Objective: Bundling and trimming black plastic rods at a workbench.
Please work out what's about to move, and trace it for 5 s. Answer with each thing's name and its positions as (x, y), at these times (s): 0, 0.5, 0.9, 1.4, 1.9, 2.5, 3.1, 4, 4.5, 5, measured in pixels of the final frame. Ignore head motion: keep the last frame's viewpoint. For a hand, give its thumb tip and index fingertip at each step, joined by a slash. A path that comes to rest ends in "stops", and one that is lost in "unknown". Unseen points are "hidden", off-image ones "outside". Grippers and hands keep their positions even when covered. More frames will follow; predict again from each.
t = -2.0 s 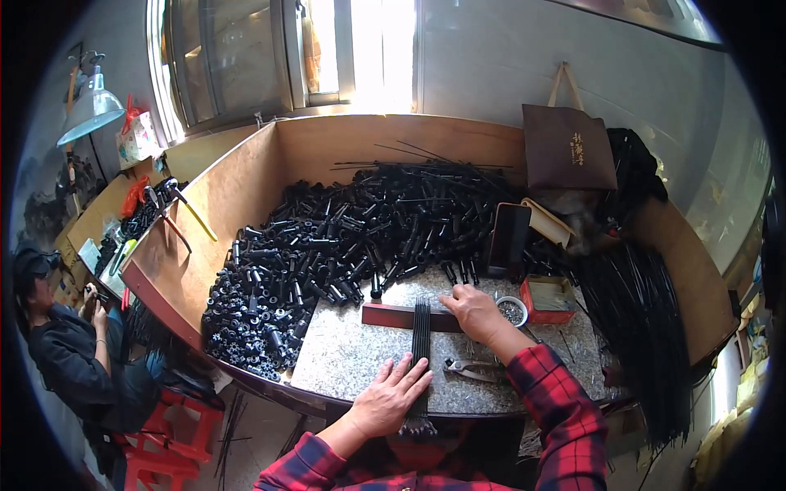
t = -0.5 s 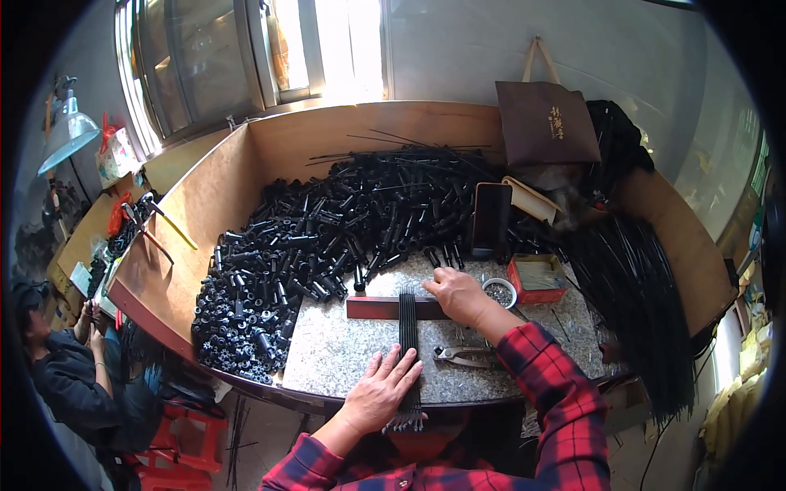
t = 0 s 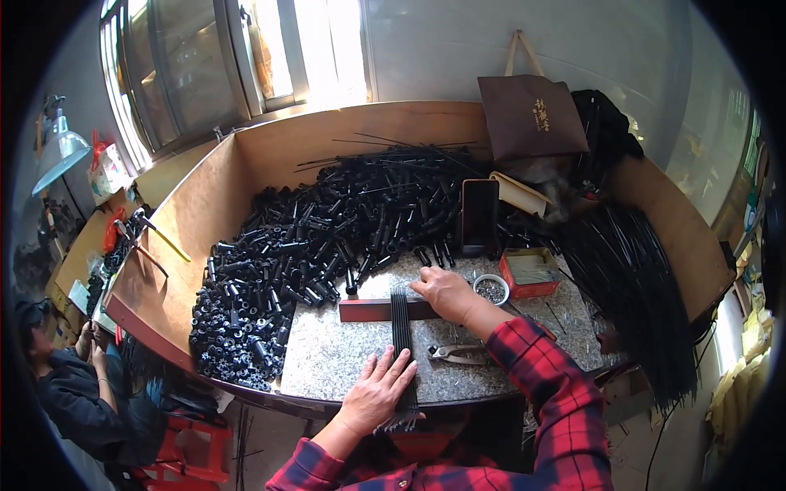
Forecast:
bundle of thin black rods: (402, 351) (403, 353) (406, 350) (407, 351) (408, 344) (406, 347) (378, 363) (389, 360) stops
thin metal wire: hidden hidden hidden hidden hidden hidden (446, 370) (436, 392) (440, 396) (384, 420)
left hand: (422, 409)/(415, 363) (421, 404)/(417, 361) (400, 395)/(415, 361) (409, 401)/(417, 361) (417, 407)/(418, 360) (418, 414)/(421, 360) (428, 417)/(437, 392) (429, 416)/(432, 396) (438, 429)/(441, 394) (439, 441)/(442, 396)
right hand: (425, 292)/(418, 288) (424, 291)/(416, 287) (430, 291)/(417, 288) (431, 291)/(410, 284) (532, 256)/(531, 254) (547, 261)/(549, 256) (498, 373)/(469, 365) (478, 401)/(444, 392) (477, 399)/(454, 397) (424, 431)/(405, 400)

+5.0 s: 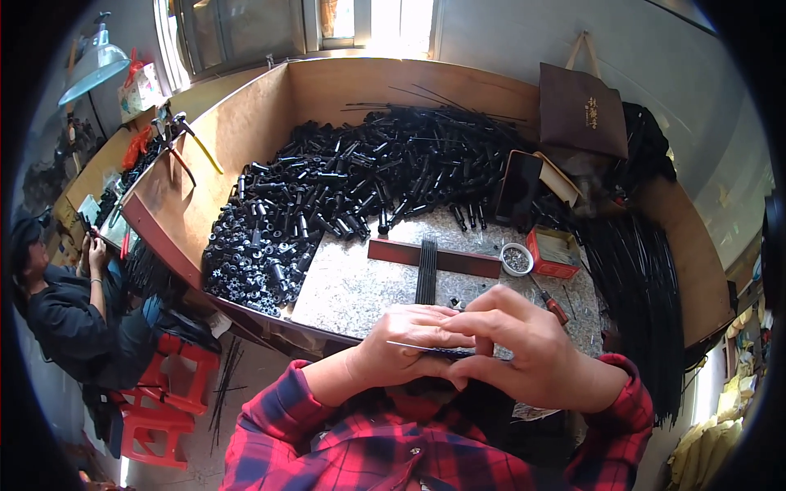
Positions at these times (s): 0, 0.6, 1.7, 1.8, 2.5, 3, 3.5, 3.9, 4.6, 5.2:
bundle of thin black rods: (426, 295) (460, 314) (419, 332) (427, 331) (464, 334) (471, 340) (455, 351) (442, 358) (432, 368) (429, 368)
thin metal wire: (424, 347) hidden hidden hidden hidden hidden hidden hidden (428, 324) (425, 320)
left hand: (460, 386)/(473, 339) (435, 356)/(445, 307) (372, 315)/(388, 316) (388, 322)/(409, 321) (435, 404)/(449, 401) (449, 343)/(444, 269) (483, 368)/(512, 344) (406, 364)/(395, 305) (425, 328)/(428, 318) (332, 248)/(321, 236)
right hand: (460, 365)/(452, 326) (522, 254)/(521, 233) (473, 327)/(436, 322) (494, 311)/(461, 313) (435, 361)/(443, 366) (426, 387)/(425, 379) (431, 373)/(425, 367) (433, 345)/(432, 350) (429, 347)/(427, 343) (428, 339)/(425, 350)

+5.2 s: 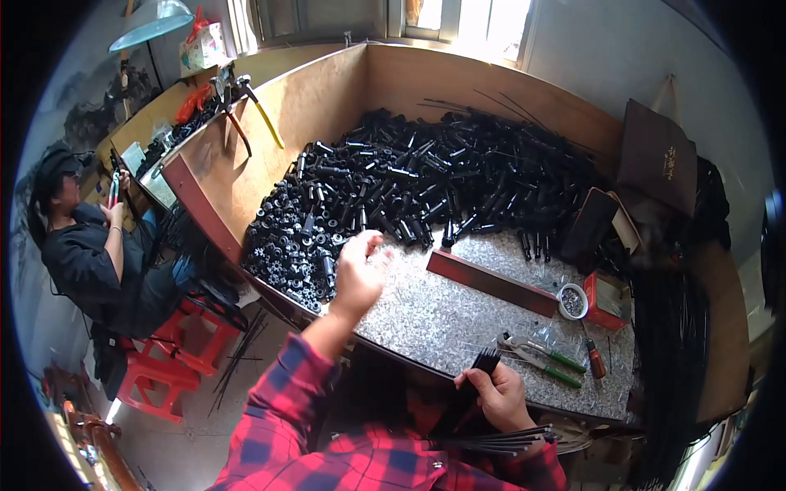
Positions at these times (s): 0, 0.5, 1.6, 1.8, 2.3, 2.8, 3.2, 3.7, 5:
thin metal wire: (473, 350) (470, 346) (471, 348) (473, 350) (469, 346) (464, 345) (460, 346) (460, 345) (453, 353)
left hand: (388, 252)/(378, 237) (335, 206)/(334, 203) (449, 327)/(463, 313) (455, 329)/(467, 311) (457, 329)/(468, 309) (457, 330)/(468, 313) (454, 329)/(465, 312) (452, 331)/(467, 315) (456, 360)/(466, 345)

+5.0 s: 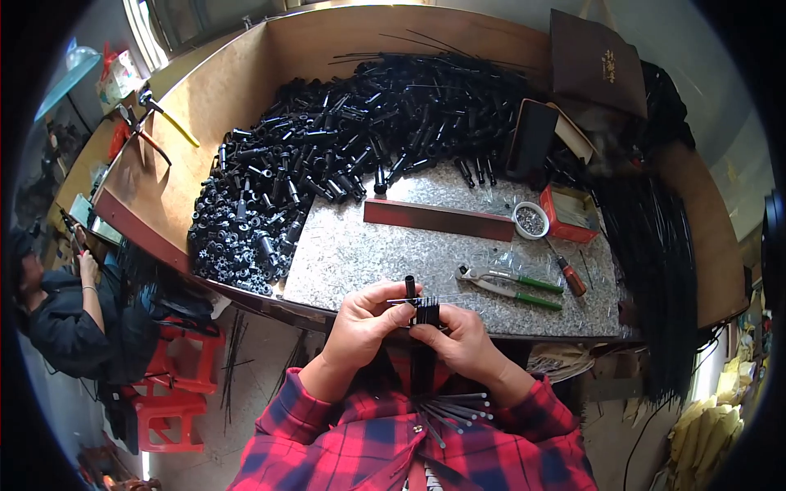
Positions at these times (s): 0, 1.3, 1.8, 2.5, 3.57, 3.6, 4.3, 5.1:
thin metal wire: (408, 301) (412, 297) (415, 295) (414, 291) hidden hidden (426, 286) hidden
short black plastic notched cap: (410, 291) (403, 288) (407, 288) (413, 282) (427, 278) (427, 278) (426, 285) (425, 287)
black plastic runner tube: (464, 172) (464, 172) (464, 172) (464, 172) (429, 233) (428, 238) (419, 257) (419, 261)
left hand: (410, 308)/(419, 289) (389, 296)/(417, 288) (392, 298)/(421, 290) (395, 291)/(424, 281) (413, 289)/(444, 281) (413, 289)/(444, 281) (413, 289)/(445, 294) (412, 290)/(444, 298)
right hand: (415, 330)/(416, 324) (414, 323)/(409, 328) (415, 321)/(404, 322) (470, 284)/(468, 278) (437, 216)/(431, 197) (434, 221)/(430, 200) (422, 258)/(421, 230) (416, 265)/(423, 248)

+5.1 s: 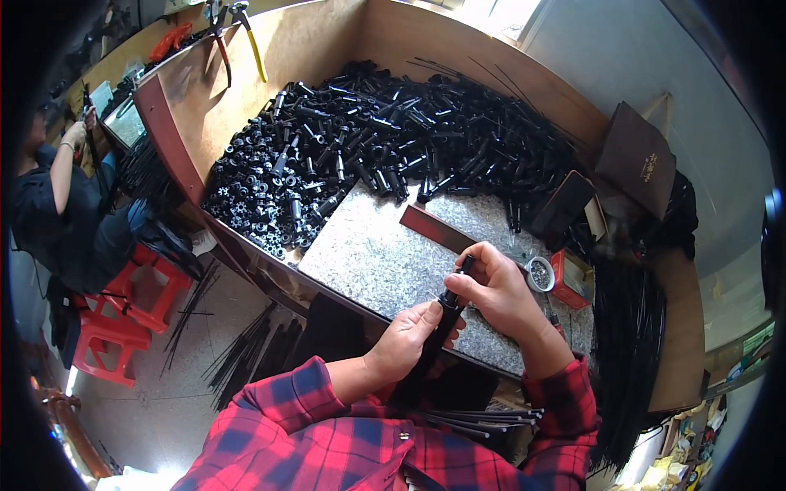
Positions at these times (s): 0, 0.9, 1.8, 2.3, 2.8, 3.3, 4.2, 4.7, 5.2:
bundle of thin black rods: (426, 356) (421, 349) (414, 355) (411, 359) (406, 343) (384, 324) (347, 319) (350, 330) (348, 312)
thin metal wire: hidden (444, 298) (434, 305) (427, 307) (419, 305) hidden hidden hidden hidden
short black plastic notched cap: (450, 303) (433, 299) hidden hidden hidden hidden hidden hidden hidden
black plastic runner tube: (459, 279) (445, 273) (433, 275) (418, 279) (405, 280) (402, 251) (345, 258) (353, 276) (348, 257)
left hand: (439, 302)/(461, 318) (424, 298)/(447, 309) (411, 302)/(440, 295) (401, 307)/(426, 290) (394, 308)/(424, 291) (363, 274)/(382, 258) (353, 292)/(349, 270) (355, 311)/(360, 284) (359, 296)/(343, 244)
right hand: (451, 281)/(460, 268) (435, 311)/(448, 293) (425, 317)/(412, 322) (422, 322)/(410, 331) (414, 318)/(401, 323) (393, 296)/(391, 298) (354, 306)/(366, 312) (362, 315)/(374, 324) (351, 297)/(364, 308)

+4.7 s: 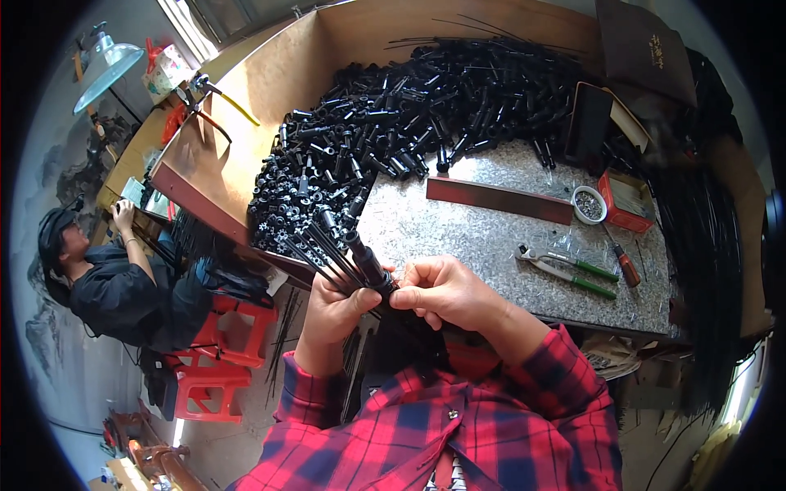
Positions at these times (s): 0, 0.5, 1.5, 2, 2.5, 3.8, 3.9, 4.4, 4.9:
bundle of thin black rods: (383, 313) (378, 296) (355, 284) (348, 282) (340, 283) (334, 291) (335, 291) (342, 298) (371, 299)
thin metal wire: hidden hidden (366, 268) (360, 267) (354, 273) (355, 281) (355, 280) (369, 290) (405, 295)
black plastic runner tube: (367, 261) (357, 246) (332, 250) (329, 253) (327, 260) (321, 276) (320, 276) (336, 287) (374, 290)
left hand: (378, 293)/(382, 267) (377, 279)/(358, 236) (369, 269)/(352, 255) (361, 268)/(341, 249) (354, 280)/(337, 249) (358, 282)/(340, 267) (358, 282)/(340, 269) (371, 286)/(359, 275) (417, 297)/(403, 288)
right hand: (392, 296)/(409, 302) (378, 282)/(395, 289) (374, 282)/(371, 279) (367, 278)/(365, 276) (364, 285)/(364, 281) (358, 292)/(375, 293) (358, 293)/(378, 293) (378, 304)/(388, 291) (569, 285)/(579, 272)

